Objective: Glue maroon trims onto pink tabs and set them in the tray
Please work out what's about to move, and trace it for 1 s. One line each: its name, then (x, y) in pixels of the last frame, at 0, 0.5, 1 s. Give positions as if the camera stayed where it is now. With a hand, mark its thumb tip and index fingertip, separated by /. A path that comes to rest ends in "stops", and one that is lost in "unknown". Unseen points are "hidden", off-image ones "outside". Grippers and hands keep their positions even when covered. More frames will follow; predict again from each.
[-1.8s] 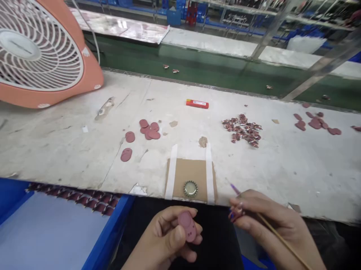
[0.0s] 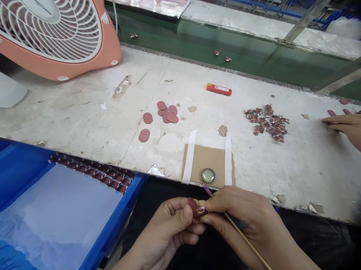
wooden glue stick with purple tip: (238, 229) (228, 226) (226, 231)
pink oval tab: (194, 208) (191, 210) (187, 213)
small maroon trim: (200, 211) (197, 217) (194, 219)
left hand: (196, 205)/(199, 212) (193, 209)/(196, 216) (190, 211)/(195, 217)
right hand: (206, 211)/(201, 216) (206, 217)/(199, 221) (202, 218)/(195, 223)

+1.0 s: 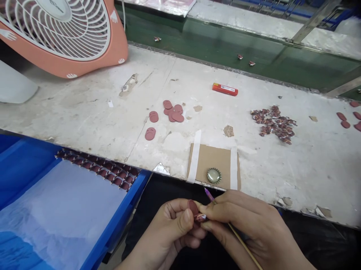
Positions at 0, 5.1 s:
wooden glue stick with purple tip: (234, 230) (248, 210)
pink oval tab: (194, 211) (55, 158)
pink oval tab: (150, 133) (187, 191)
small maroon trim: (201, 218) (48, 157)
left hand: (197, 209)/(201, 215) (185, 188)/(187, 179)
right hand: (209, 217)/(202, 221) (227, 203)/(225, 185)

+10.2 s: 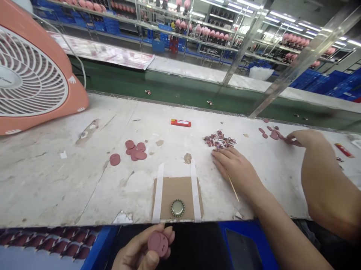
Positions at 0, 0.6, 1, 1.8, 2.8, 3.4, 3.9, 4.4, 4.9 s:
wooden glue stick with purple tip: (230, 181) (243, 233) (238, 259) outside outside (193, 262) (190, 260) (187, 257) (200, 265)
pink oval tab: hidden hidden (169, 258) outside outside (161, 262) (163, 260) (165, 258) (166, 256)
small maroon trim: hidden (221, 204) (209, 245) (170, 262) outside (166, 269) (168, 269) (169, 268) (171, 257)
right hand: (217, 159)/(213, 157) (222, 220)/(218, 203) (211, 252)/(207, 242) (174, 265)/(168, 264) outside (196, 239)/(194, 233) outside (188, 254)/(188, 249) (177, 257)/outside

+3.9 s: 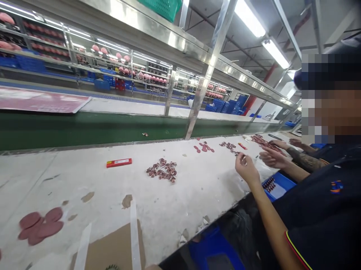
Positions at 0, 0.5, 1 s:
right hand: (247, 156)/(233, 162) outside outside

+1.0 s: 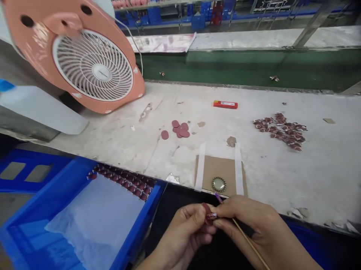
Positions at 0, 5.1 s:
wooden glue stick with purple tip: (243, 232) (168, 220)
right hand: (218, 217)/(213, 224) (148, 219)/(146, 208)

